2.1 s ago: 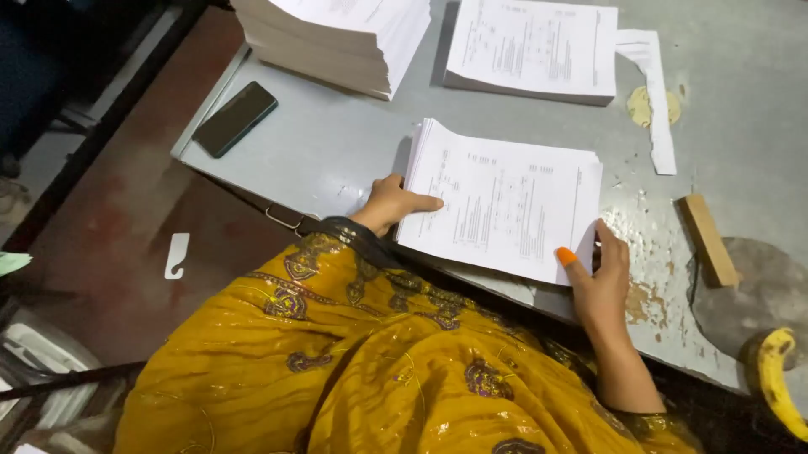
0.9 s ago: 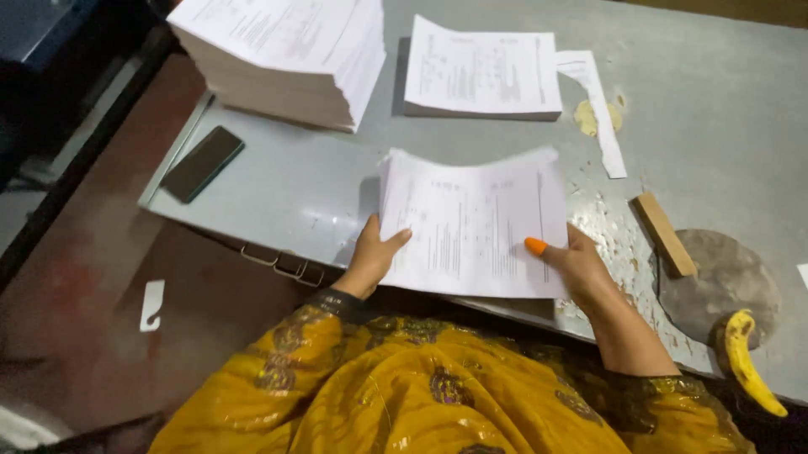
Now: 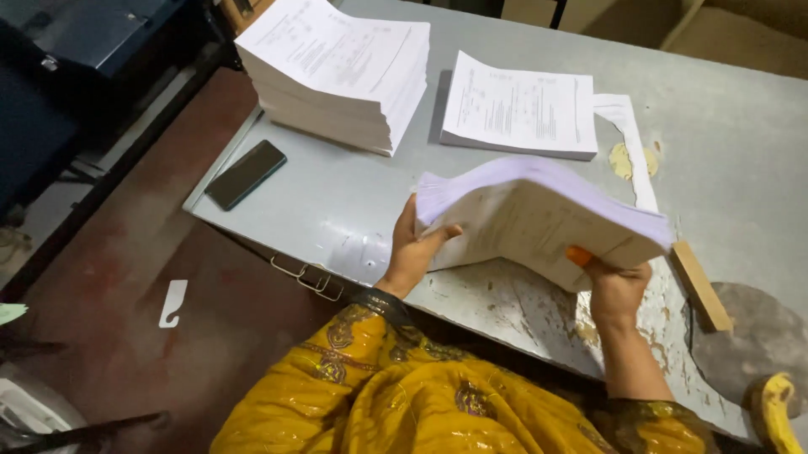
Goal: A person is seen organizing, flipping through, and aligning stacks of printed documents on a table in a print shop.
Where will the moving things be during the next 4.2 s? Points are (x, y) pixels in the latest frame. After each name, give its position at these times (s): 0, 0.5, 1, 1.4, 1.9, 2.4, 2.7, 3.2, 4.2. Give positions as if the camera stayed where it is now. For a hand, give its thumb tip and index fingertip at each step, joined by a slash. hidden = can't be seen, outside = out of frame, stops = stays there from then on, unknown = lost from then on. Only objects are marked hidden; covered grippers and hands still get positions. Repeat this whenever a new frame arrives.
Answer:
stack of printed papers: (537, 217) (556, 228) (535, 243) (534, 239) (544, 228) (531, 238) (542, 236) (534, 236) (540, 239)
left hand: (467, 228)/(442, 186) (456, 237)/(444, 202) (485, 249)/(439, 226) (559, 311)/(562, 248) (500, 210)/(486, 159) (488, 235)/(497, 204) (478, 251)/(484, 209) (510, 281)/(509, 243) (456, 232)/(441, 217)
right hand: (563, 249)/(601, 216) (585, 252)/(617, 227) (576, 238)/(648, 205) (585, 233)/(620, 212) (574, 221)/(618, 192) (565, 232)/(610, 209) (468, 255)/(493, 211) (564, 262)/(607, 230) (615, 254)/(638, 228)

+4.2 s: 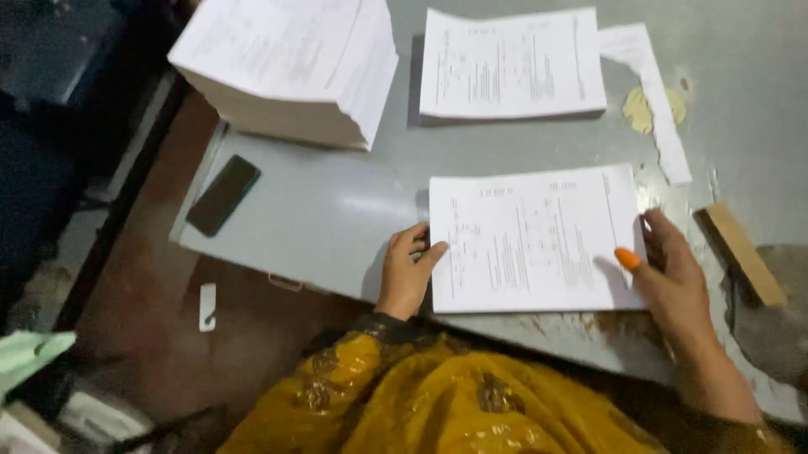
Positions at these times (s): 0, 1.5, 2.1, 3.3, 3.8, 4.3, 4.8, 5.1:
stack of printed papers: (535, 241) (514, 215) (524, 229) (529, 245) (524, 249) (501, 262) (508, 267) (508, 267)
left hand: (440, 244)/(425, 225) (405, 261)/(378, 220) (417, 271)/(394, 232) (420, 261)/(424, 269) (420, 269)/(429, 277) (422, 286)/(413, 261) (419, 289)/(416, 266) (412, 290)/(414, 270)
right hand: (624, 252)/(652, 214) (586, 263)/(619, 215) (577, 257)/(590, 226) (609, 229)/(600, 216) (617, 227)/(612, 242) (673, 289)/(679, 273) (660, 306)/(633, 298) (659, 310)/(627, 297)

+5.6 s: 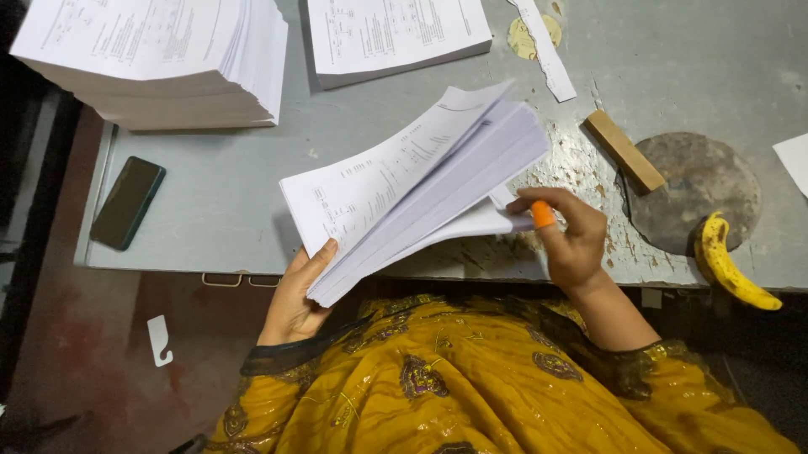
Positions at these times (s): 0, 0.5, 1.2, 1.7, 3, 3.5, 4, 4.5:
stack of printed papers: (410, 192) (420, 196) (418, 200) (304, 214) (382, 200) (329, 216) (348, 214) (284, 218)
folded printed sheet: hidden hidden hidden (384, 242) (554, 97) (464, 168) (475, 165) (380, 193)
left hand: (333, 240)/(336, 226) (342, 244)/(342, 227) (334, 242)/(329, 217) (318, 270)/(322, 249) (338, 214)/(321, 201) (335, 239)/(307, 212) (361, 223)/(329, 217) (272, 228)/(244, 219)
right hand: (535, 210)/(517, 195) (534, 202)/(518, 201) (517, 197)/(501, 198) (448, 255)/(421, 241) (644, 96)/(644, 111) (526, 176)/(541, 153) (526, 186)/(539, 174) (434, 212)/(447, 188)

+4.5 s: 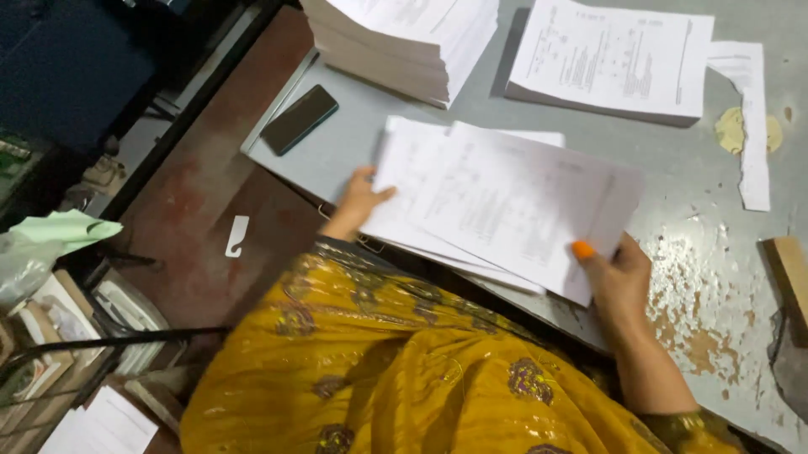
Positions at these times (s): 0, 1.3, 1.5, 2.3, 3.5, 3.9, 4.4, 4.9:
stack of printed papers: (417, 189) (394, 161) stops
folded printed sheet: (524, 208) (642, 211) (657, 217) (622, 242) (598, 234) (599, 230) (602, 236) (611, 247)
wooden block: (789, 288) (789, 288) (789, 288) (789, 288) (633, 204) (661, 213) (712, 216) (757, 239)
left hand: (400, 192)/(379, 174) (520, 212)/(514, 212) (517, 210)/(524, 207) (504, 259)/(551, 249) (513, 275)/(545, 244) (512, 280)/(541, 246) stops
right hand: (570, 250)/(592, 233) (717, 252)/(796, 227) (732, 249)/outside (590, 278)/(589, 254) (617, 239)/(637, 216) (643, 236)/(656, 223) (712, 244)/(718, 227) (761, 264)/(767, 248)

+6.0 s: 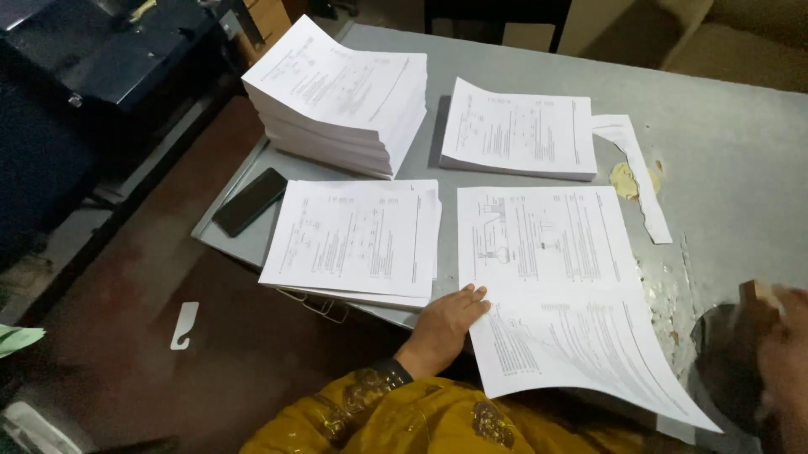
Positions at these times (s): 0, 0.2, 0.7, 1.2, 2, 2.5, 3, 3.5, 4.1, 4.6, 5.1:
folded printed sheet: (555, 288) (554, 294) (563, 294) (555, 299) (569, 248) (565, 251) (564, 251) (563, 254) (564, 253) (556, 255) (546, 252)
wooden block: (755, 315) (769, 324) (769, 324) (769, 324) (769, 324) (769, 324) (769, 324) (769, 324) (769, 324) (664, 293) (484, 281)
left hand: (471, 315)/(487, 303) (468, 317)/(486, 302) (480, 317)/(497, 304) (482, 302)/(491, 288) (490, 295)/(475, 250) (506, 316)/(518, 304) (537, 324)/(567, 306) (521, 329)/(538, 311) (470, 327)/(487, 304) (472, 332)/(485, 305) (477, 324)/(482, 313)
right hand: (769, 334)/(756, 288) (693, 368)/(679, 313) (636, 344)/(633, 322) (642, 354)/(634, 330) (641, 313)/(664, 295) (644, 308)/(659, 281) (580, 327)/(574, 320) (602, 333)/(593, 326) (697, 337)/(683, 325) (660, 313)/(685, 288) (490, 303)/(497, 277)

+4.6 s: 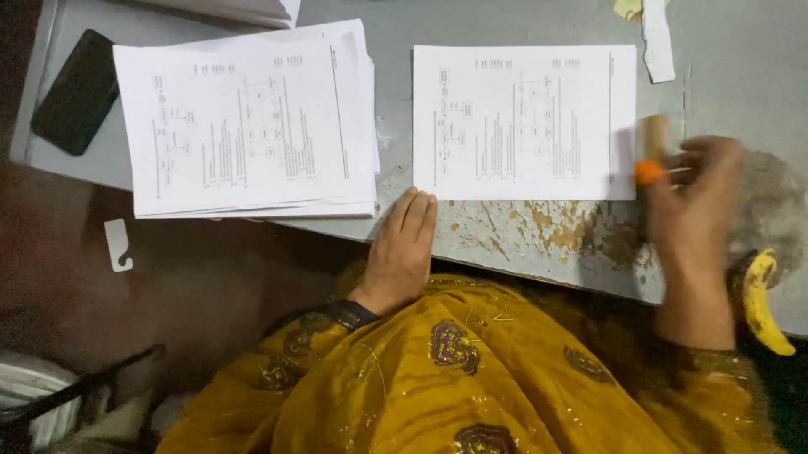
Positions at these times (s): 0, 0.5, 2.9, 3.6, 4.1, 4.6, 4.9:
stack of printed papers: (247, 124) (247, 124) (247, 124) (255, 129) (196, 60) (277, 127) (277, 135)
folded printed sheet: (525, 122) (511, 120) (489, 159) (415, 154) (362, 151) hidden hidden
wooden block: (653, 151) (429, 169) hidden hidden hidden hidden hidden
left hand: (422, 235)/(433, 199) (426, 227)/(431, 210) (334, 231)/(315, 178) (282, 200)/(279, 166) (88, 77)/(65, 47) (308, 191)/(306, 162) (291, 211)/(277, 181)
right hand: (645, 177)/(681, 142) (440, 197)/(446, 161) unknown

